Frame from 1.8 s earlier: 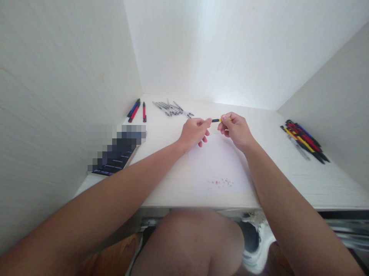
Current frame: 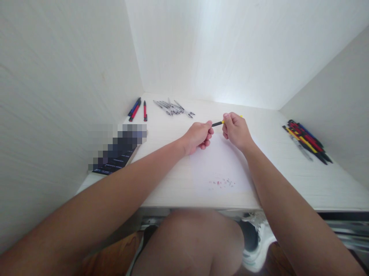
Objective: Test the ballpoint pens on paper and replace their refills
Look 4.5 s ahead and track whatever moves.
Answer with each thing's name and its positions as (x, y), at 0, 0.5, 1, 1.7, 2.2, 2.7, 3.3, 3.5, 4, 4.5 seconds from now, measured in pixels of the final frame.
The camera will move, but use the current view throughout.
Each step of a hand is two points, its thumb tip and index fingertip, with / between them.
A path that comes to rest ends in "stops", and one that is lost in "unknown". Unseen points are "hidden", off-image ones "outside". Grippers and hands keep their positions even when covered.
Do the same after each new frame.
yellow ballpoint pen with black grip: (223, 122) (226, 125) (227, 126) (237, 124) (238, 124) (226, 122) (223, 124) (223, 124) (221, 125) (219, 129)
black pen clip cap: hidden (184, 140) (184, 140) hidden hidden (208, 106) (213, 114) (213, 114) (215, 119) (217, 124)
left hand: (211, 121)/(212, 132) (218, 125)/(215, 137) (222, 128)/(216, 141) unknown
right hand: (223, 111)/(226, 124) (225, 110)/(226, 131) (226, 108)/(227, 124) (230, 114)/(227, 114) (230, 113)/(226, 114) (216, 119)/(217, 126) (213, 123)/(217, 132) (213, 123)/(220, 133) (210, 126)/(214, 124) (213, 127)/(214, 129)

